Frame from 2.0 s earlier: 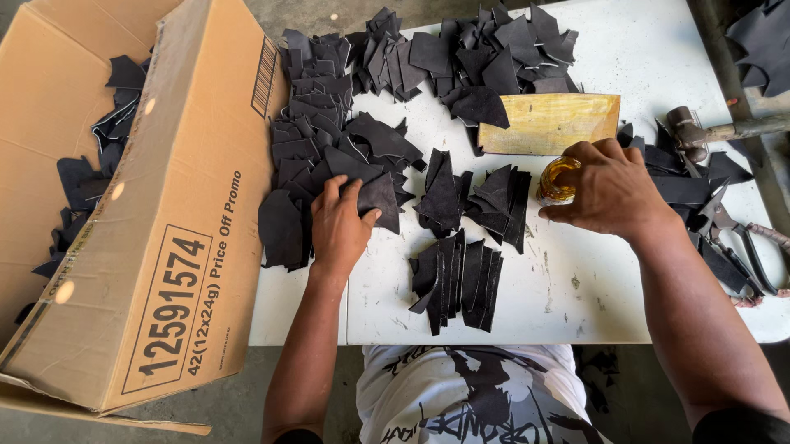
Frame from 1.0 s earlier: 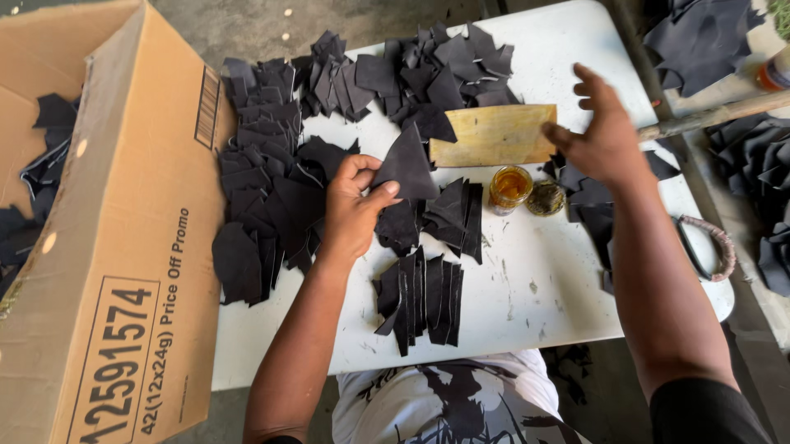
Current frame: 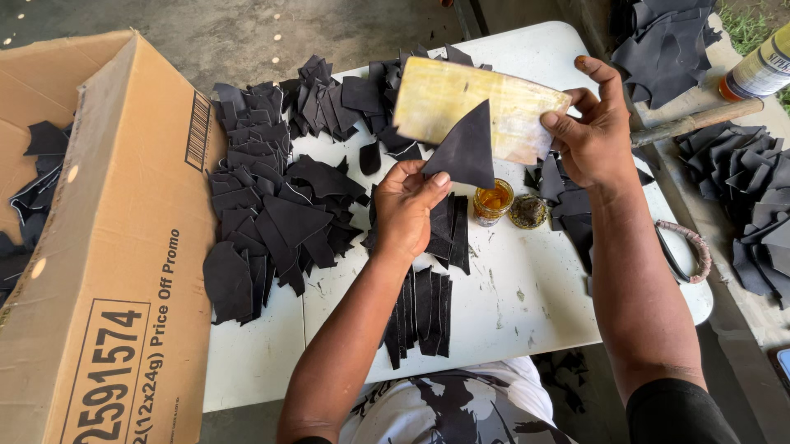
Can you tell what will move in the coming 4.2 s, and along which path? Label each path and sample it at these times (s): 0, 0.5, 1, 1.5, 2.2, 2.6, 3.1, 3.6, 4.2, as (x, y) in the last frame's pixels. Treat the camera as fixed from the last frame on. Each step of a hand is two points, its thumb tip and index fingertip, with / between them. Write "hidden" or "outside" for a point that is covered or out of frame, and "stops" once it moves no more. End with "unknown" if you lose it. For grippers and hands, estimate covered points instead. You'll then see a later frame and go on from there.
yellow rectangular board: (479, 111) (476, 132) (474, 134) (471, 130) (465, 129) stops
black triangular leather piece: (465, 150) (455, 145) (456, 144) (453, 139) (449, 139) (445, 139) stops
left hand: (441, 177)/(432, 170) (433, 171)/(425, 176) (430, 164)/(425, 173) (427, 160)/(421, 168) (424, 159)/(418, 170) (421, 159)/(417, 170) stops
right hand: (544, 113)/(579, 62) (544, 126)/(572, 70) (541, 129)/(569, 73) (532, 130)/(563, 80) (524, 135)/(552, 81) stops

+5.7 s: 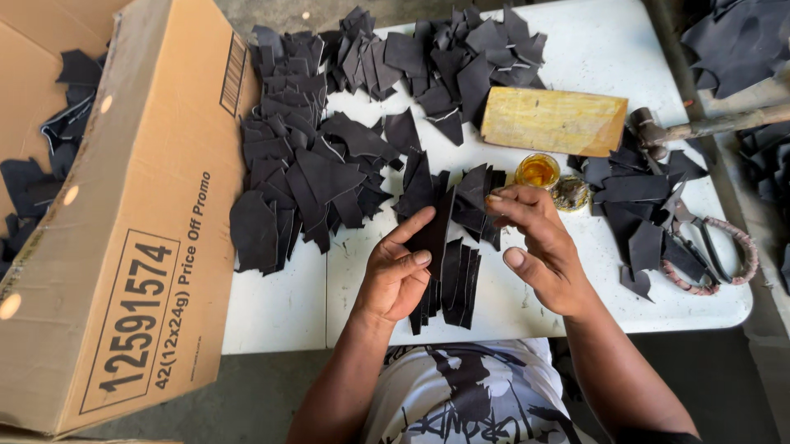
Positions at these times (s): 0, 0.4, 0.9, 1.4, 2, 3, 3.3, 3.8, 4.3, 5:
black triangular leather piece: (434, 234) (443, 237) (441, 234) (440, 232) (444, 255) (385, 270) stops
black triangular leather piece: (326, 175) (326, 175) (326, 175) (326, 175) (326, 175) (326, 175) (326, 175) (341, 173) (372, 184) (439, 240)
left hand: (421, 258)/(430, 211) (425, 269)/(433, 223) (422, 260)/(429, 215) (424, 259)/(433, 213) (424, 273)/(439, 226) (376, 277)/(379, 280) (370, 268)/(381, 253) (333, 182)/(317, 175) (366, 203)/(358, 185) (423, 270)/(431, 219)
right hand: (508, 254)/(494, 204) (479, 251)/(470, 193) (468, 300)/(449, 258) (458, 317)/(446, 277) (465, 274)/(456, 231) (517, 255)/(536, 202) (562, 221)/(583, 175) (515, 216)/(533, 180) (544, 224)/(547, 189) (507, 271)/(477, 207)

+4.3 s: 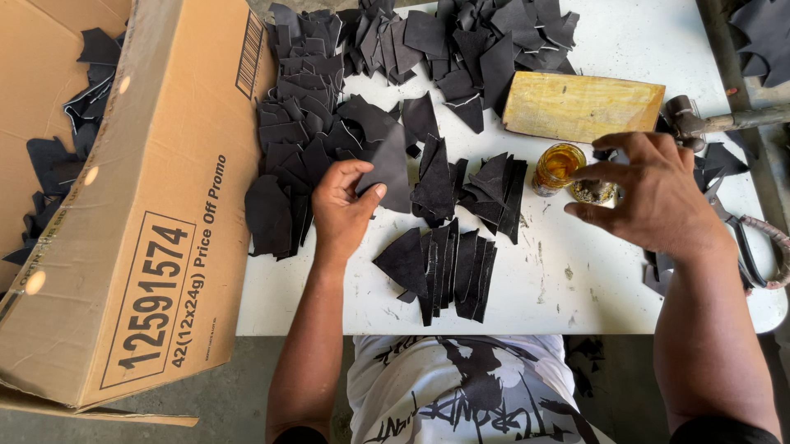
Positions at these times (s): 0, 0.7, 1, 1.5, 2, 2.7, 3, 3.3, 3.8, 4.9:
black triangular leather piece: (389, 170) (458, 234) (460, 234) (458, 226) (455, 220) (454, 228) (454, 252) (376, 244) (402, 268) (401, 270)
narrow black leather strip: hidden (361, 183) (361, 183) (361, 183) (361, 183) (361, 183) (361, 183) (361, 183) (361, 183) (402, 209)
left hand: (383, 187)/(375, 169) (439, 261)/(449, 208) (439, 261)/(451, 209) (439, 252)/(451, 201) (443, 247)/(451, 196) (437, 256)/(446, 205) (437, 264)/(450, 216) (361, 251)/(360, 238) (374, 285)/(398, 273) (397, 216)/(375, 174)
right hand: (570, 216)/(575, 179) (529, 268)/(499, 198) (502, 264)/(495, 193) (486, 292)/(469, 245) (479, 319)/(461, 282) (477, 289)/(467, 241) (484, 256)/(477, 207) (564, 225)/(583, 171) (591, 192)/(603, 169) (568, 191)/(578, 160)

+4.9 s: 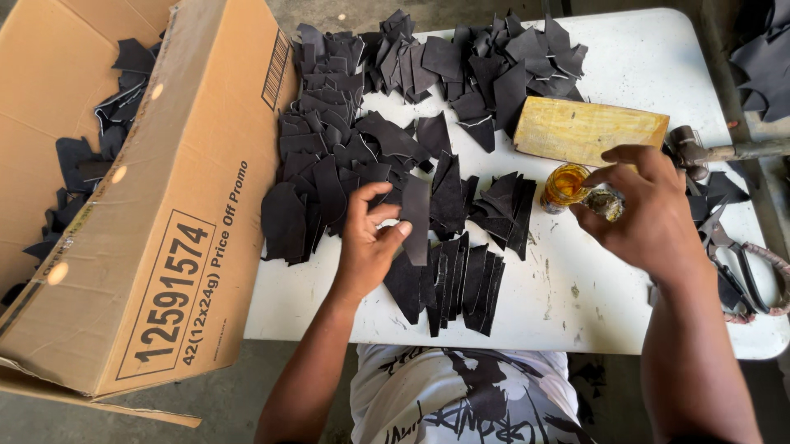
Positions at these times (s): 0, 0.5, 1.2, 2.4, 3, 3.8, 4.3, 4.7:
small glass jar of amber glue: (564, 187) (564, 187) (564, 187) (564, 187) (564, 187) (632, 235) (620, 232) (611, 231)
narrow black leather strip: (416, 220) (460, 262) (458, 255) (457, 263) (388, 224) (564, 190) (539, 197) (539, 197)
left hand: (409, 228)/(389, 187) (449, 270)/(455, 226) (448, 270)/(455, 215) (448, 280)/(458, 216) (393, 233)/(379, 212) (546, 192)/(554, 194) (538, 197)/(550, 184) (432, 137)/(413, 116)
right hand: (575, 210)/(586, 181) (505, 304)/(485, 232) (489, 328)/(466, 280) (473, 361)/(453, 328) (554, 291)/(558, 251) (600, 260)/(697, 190) (601, 252)/(637, 209) (590, 253)/(604, 226)

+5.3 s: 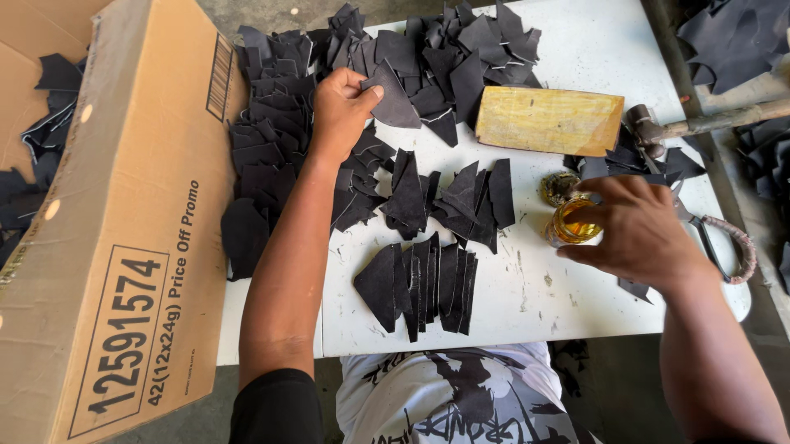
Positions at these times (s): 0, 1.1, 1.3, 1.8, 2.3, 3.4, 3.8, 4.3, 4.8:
yellow rectangular board: (549, 121) (555, 115) (559, 109) (560, 115) (559, 117) (545, 103) (550, 118) stops
black leather piece with curved edge: (393, 99) (513, 114) (521, 116) (535, 110) (531, 114) (477, 184) (439, 164) (449, 250) (454, 261)
left hand: (380, 88)/(372, 87) (501, 103)/(504, 89) (506, 98)/(505, 73) (520, 89)/(512, 59) (516, 91)/(508, 60) (463, 168)/(462, 159) (426, 147)/(413, 123) (442, 258)/(447, 213) (455, 272)/(460, 227)
right hand: (561, 254)/(568, 220) (566, 125)/(596, 37) (594, 97)/(624, 17) (602, 96)/(641, 24) (603, 94)/(643, 20) (585, 86)/(611, 28) (649, 120)/(691, 67) (541, 279)/(495, 224) (503, 274)/(487, 212)

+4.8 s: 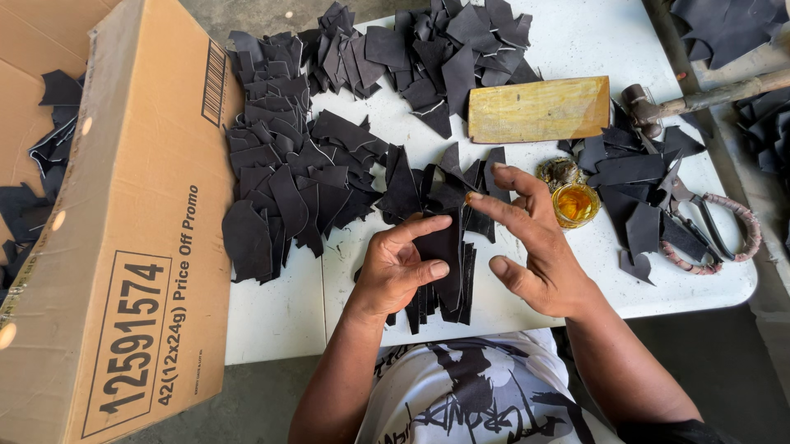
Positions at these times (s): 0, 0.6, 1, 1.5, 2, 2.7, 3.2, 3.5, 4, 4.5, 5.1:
black leather piece with curved edge: (446, 255) (439, 251) (430, 241) (425, 239) (430, 248) (479, 203) (498, 181) (486, 183) stops
black angular leather piece: (344, 132) (344, 132) (344, 132) (344, 132) (344, 132) (344, 132) (344, 132) (344, 132) (348, 137) (338, 134) (390, 176)
left hand: (447, 267)/(450, 222) (437, 258)/(441, 220) (434, 263)/(428, 204) (425, 258)/(418, 201) (430, 265)/(430, 220) (446, 212)/(458, 204) (473, 190)/(487, 194) (437, 163)/(446, 146) (356, 143)/(354, 130) (338, 118)/(337, 120) (398, 197)/(369, 160)
right hand: (492, 266)/(474, 205) (492, 296)/(467, 252) (489, 310)/(465, 273) (471, 340)/(454, 305) (470, 308)/(447, 274) (599, 226)/(608, 187) (584, 231)/(585, 202) (578, 231)/(577, 205) (553, 236)/(554, 205) (576, 241)/(575, 204) (641, 227)/(682, 174)

